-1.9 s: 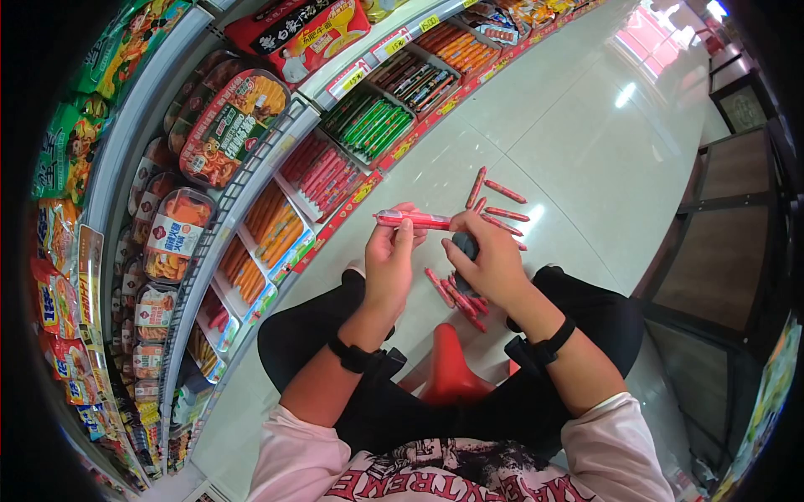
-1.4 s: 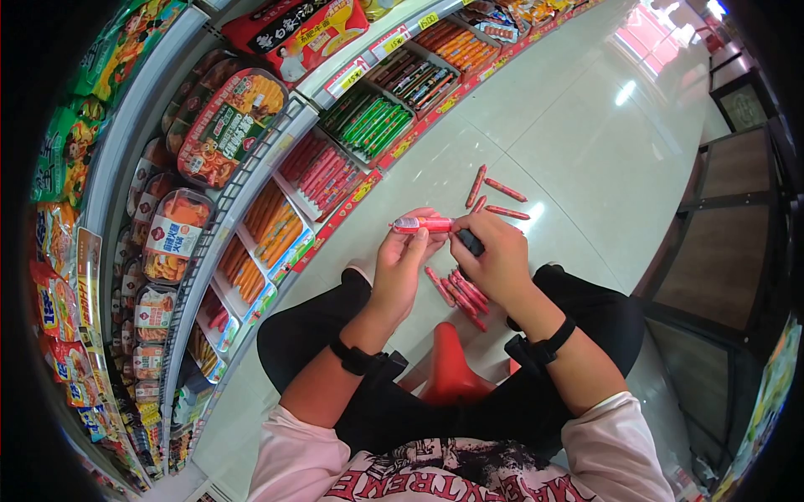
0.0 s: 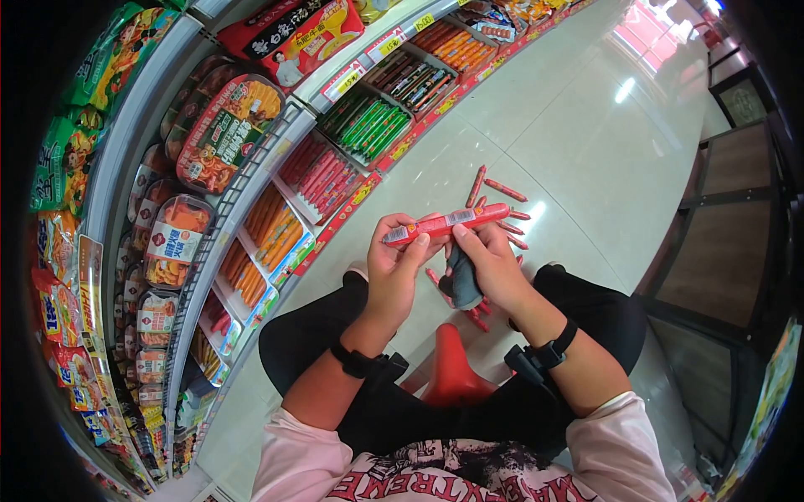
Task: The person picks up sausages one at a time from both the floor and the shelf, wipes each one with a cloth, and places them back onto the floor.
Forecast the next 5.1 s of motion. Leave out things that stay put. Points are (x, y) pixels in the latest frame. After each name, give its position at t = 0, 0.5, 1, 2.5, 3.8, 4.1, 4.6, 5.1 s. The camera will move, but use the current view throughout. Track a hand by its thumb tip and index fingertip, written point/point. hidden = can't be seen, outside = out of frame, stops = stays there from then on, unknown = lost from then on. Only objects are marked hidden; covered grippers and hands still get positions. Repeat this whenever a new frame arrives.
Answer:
red wrapped sausage: (445, 225) (459, 214) (457, 222) (447, 255) (439, 259) (440, 256) (437, 272) (442, 260)
left hand: (423, 235)/(415, 219) (400, 226)/(415, 218) (408, 231)/(416, 217) (408, 231)/(410, 232) (428, 237)/(427, 233) (430, 245)/(428, 243) (429, 247)/(422, 248) (424, 253)/(416, 258)
right hand: (456, 226)/(447, 237) (472, 215)/(456, 212) (462, 234)/(451, 215) (449, 274)/(442, 240) (434, 268)/(443, 261) (440, 274)/(451, 261) (433, 276)/(438, 268) (446, 274)/(459, 262)

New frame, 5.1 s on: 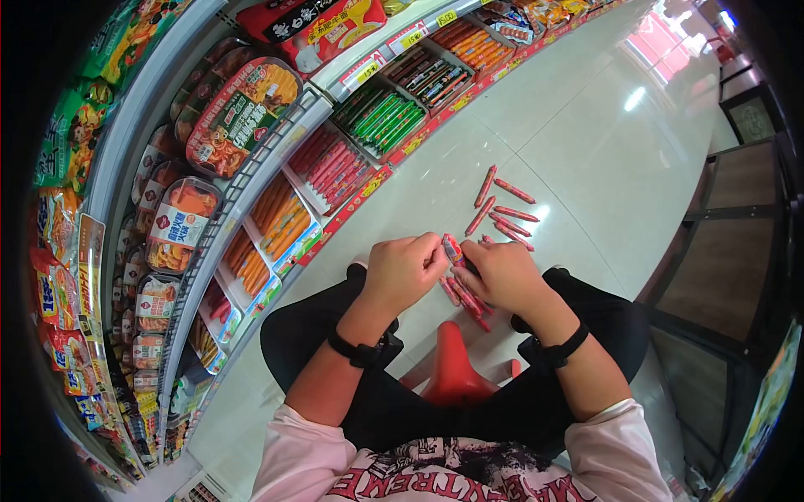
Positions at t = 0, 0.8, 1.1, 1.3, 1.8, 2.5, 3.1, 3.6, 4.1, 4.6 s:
red wrapped sausage: (456, 257) (455, 288) (459, 265) (461, 265) (465, 295) (461, 301) (460, 302) (458, 295) (462, 287) (458, 283)
gray cloth: (471, 267) (484, 301) (477, 274) (478, 274) (483, 297) (492, 316) (494, 322) (489, 319) stops
left hand: (439, 249)/(431, 254) (429, 254)/(427, 258) (438, 251)/(437, 245) (440, 252)/(439, 250) (440, 264)/(436, 263) (440, 250)/(449, 256) (439, 242)/(462, 248) (455, 249)/(463, 256) (464, 263)/(472, 254) (448, 246)/(464, 238)
right hand: (459, 271)/(472, 260) (451, 297)/(453, 286) (466, 280)/(476, 267) (470, 282)/(481, 269) (463, 303)/(468, 290) (458, 306)/(456, 305) (461, 291)/(449, 303) (452, 297)/(446, 300) (450, 291)/(445, 288) (456, 280)/(437, 285)

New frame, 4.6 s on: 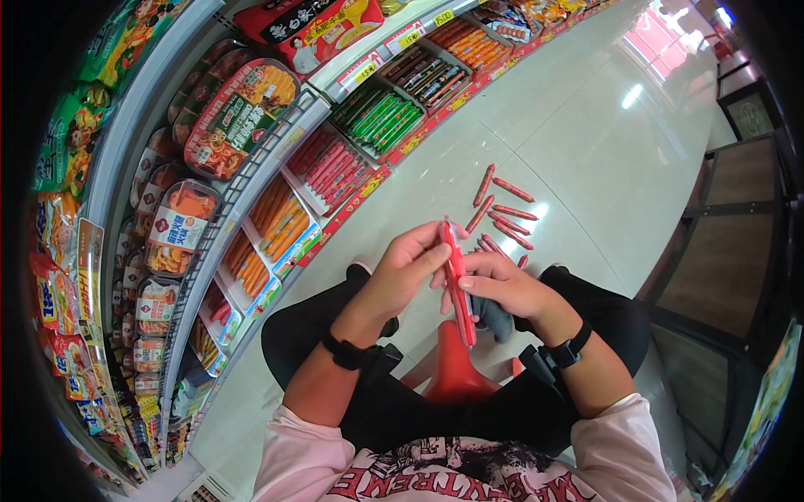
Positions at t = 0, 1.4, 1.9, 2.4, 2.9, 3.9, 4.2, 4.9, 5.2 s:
red wrapped sausage: (459, 282) (443, 255) (443, 249) (433, 244) (430, 235) (467, 238) (453, 232) (474, 260) (469, 301)
gray cloth: (491, 315) (491, 322) (485, 324) (486, 322) (479, 320) (493, 272) (500, 251) (490, 241) (498, 257)
left hand: (448, 246)/(464, 238) (449, 239)/(454, 240) (455, 246)/(455, 247) (437, 226)/(443, 228) (438, 225)/(440, 229) (460, 243)/(467, 263) (453, 243)/(454, 252) (480, 266)/(474, 286) (479, 286)/(457, 314)
right hand: (457, 280)/(438, 285) (458, 288)/(431, 281) (445, 301)/(433, 282) (452, 282)/(423, 260) (442, 288)/(428, 266) (479, 228)/(472, 210) (519, 195)/(513, 195) (479, 226)/(472, 240) (493, 249)/(467, 284)

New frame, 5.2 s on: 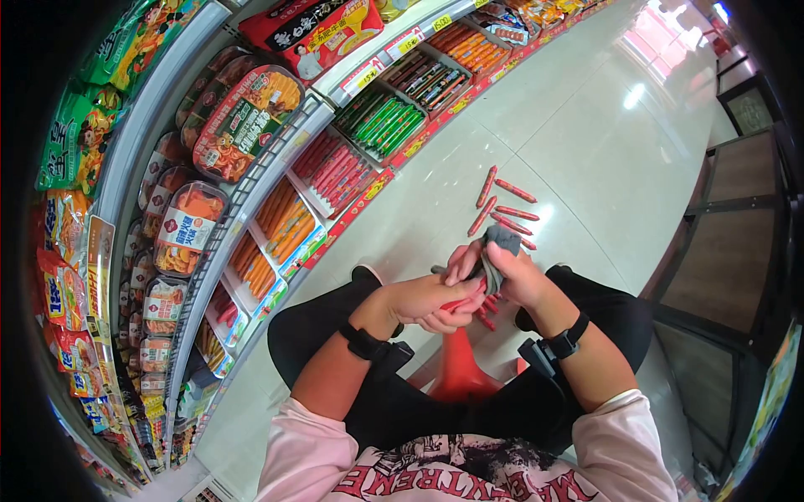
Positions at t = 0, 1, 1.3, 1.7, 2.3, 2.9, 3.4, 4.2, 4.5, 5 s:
red wrapped sausage: (469, 295) (490, 252) (494, 272) (490, 271) (462, 237) (456, 240) (418, 219) (341, 191) (339, 192) (353, 186)
gray cloth: (495, 251) (510, 231) (498, 247) (492, 239) (490, 227) (470, 254) (471, 231) (511, 268) (494, 266) (490, 284)
left hand: (478, 281)/(457, 308) (486, 256)/(474, 281) (480, 266)/(473, 305) (482, 266)/(486, 299) (473, 254)/(474, 270) (453, 236)/(434, 261) (360, 193)/(366, 226) (321, 192)/(318, 203) (331, 196)/(323, 200) (370, 188)/(351, 181)
right hand: (490, 243)/(466, 278) (513, 199)/(506, 222) (510, 203)/(509, 236) (501, 206)/(487, 229) (510, 206)/(474, 204) (462, 268)/(465, 243) (475, 251)/(480, 233) (479, 282)/(474, 280) (471, 288)/(468, 285) (462, 309)/(462, 309)

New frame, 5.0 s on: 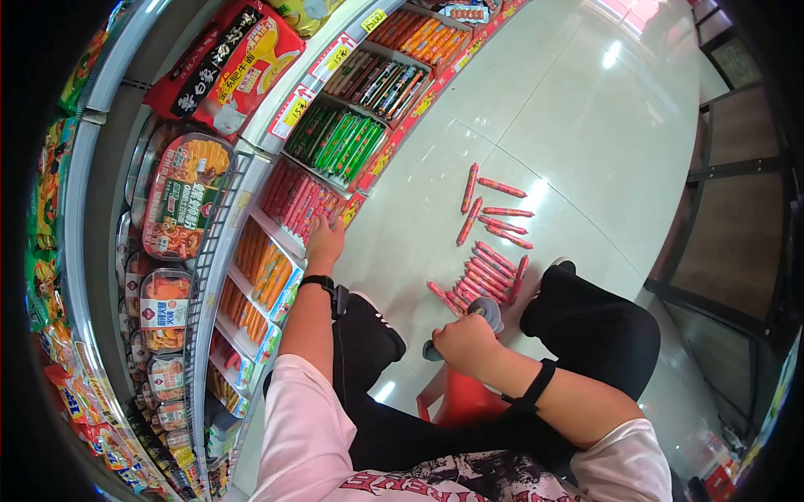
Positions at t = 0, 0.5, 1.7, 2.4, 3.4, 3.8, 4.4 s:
gray cloth: (480, 316) (485, 323) (487, 320) (453, 314) (493, 255) (491, 260) (441, 290)
red wrapped sausage: (443, 297) (443, 297) (436, 222) (375, 273) (488, 306) (464, 305) hidden
left hand: (340, 219)/(320, 213) (348, 225)/(325, 211) (428, 250)/(435, 217) (359, 253)/(347, 227) (475, 301)/(474, 344) (478, 318)/(464, 310) (433, 299)/(414, 278)
right hand: (452, 348)/(452, 348) (456, 359)/(455, 359) (458, 355)/(457, 353) (456, 315)/(467, 303) (527, 209)/(509, 219) (531, 207)/(506, 219) (428, 306)/(437, 296)

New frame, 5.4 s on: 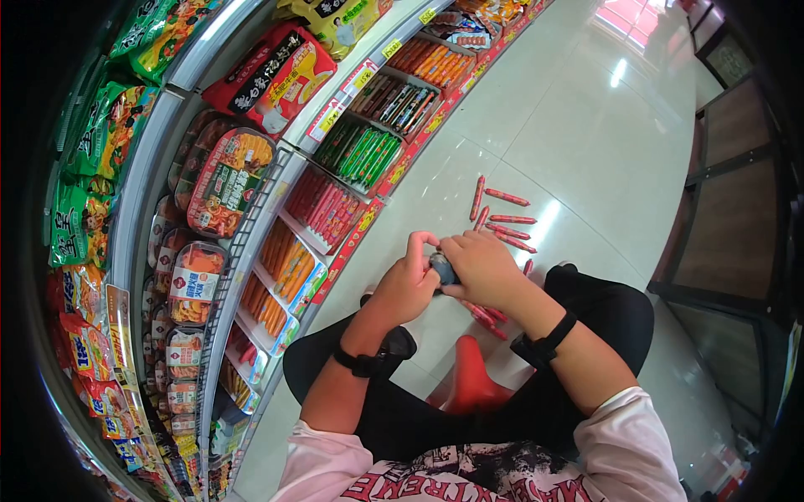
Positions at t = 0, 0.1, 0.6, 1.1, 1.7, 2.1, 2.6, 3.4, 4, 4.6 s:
gray cloth: (442, 269) (443, 273) (462, 258) (467, 220) (433, 234) (436, 235) (455, 218) (453, 216) (479, 206) (492, 198)
red wrapped sausage: hidden hidden (473, 211) (505, 204) (467, 195) (466, 195) (472, 209) (481, 193) (459, 232) (465, 229)
left hand: (434, 269)/(438, 249) (433, 273)/(439, 252) (434, 264)/(426, 266) (472, 288)/(461, 290) (450, 265)/(451, 289) (452, 270)/(455, 294) (448, 263)/(460, 283) (434, 250)/(449, 268) (440, 250)/(449, 260) (423, 242)/(440, 270)
right hand: (449, 284)/(444, 250) (449, 290)/(453, 265) (457, 212)/(456, 231) (496, 187)/(476, 196) (444, 237)/(436, 226) (448, 229)/(435, 239) (470, 211)/(451, 228) (438, 241)/(439, 231) (469, 204)/(466, 199) (499, 184)/(483, 191)

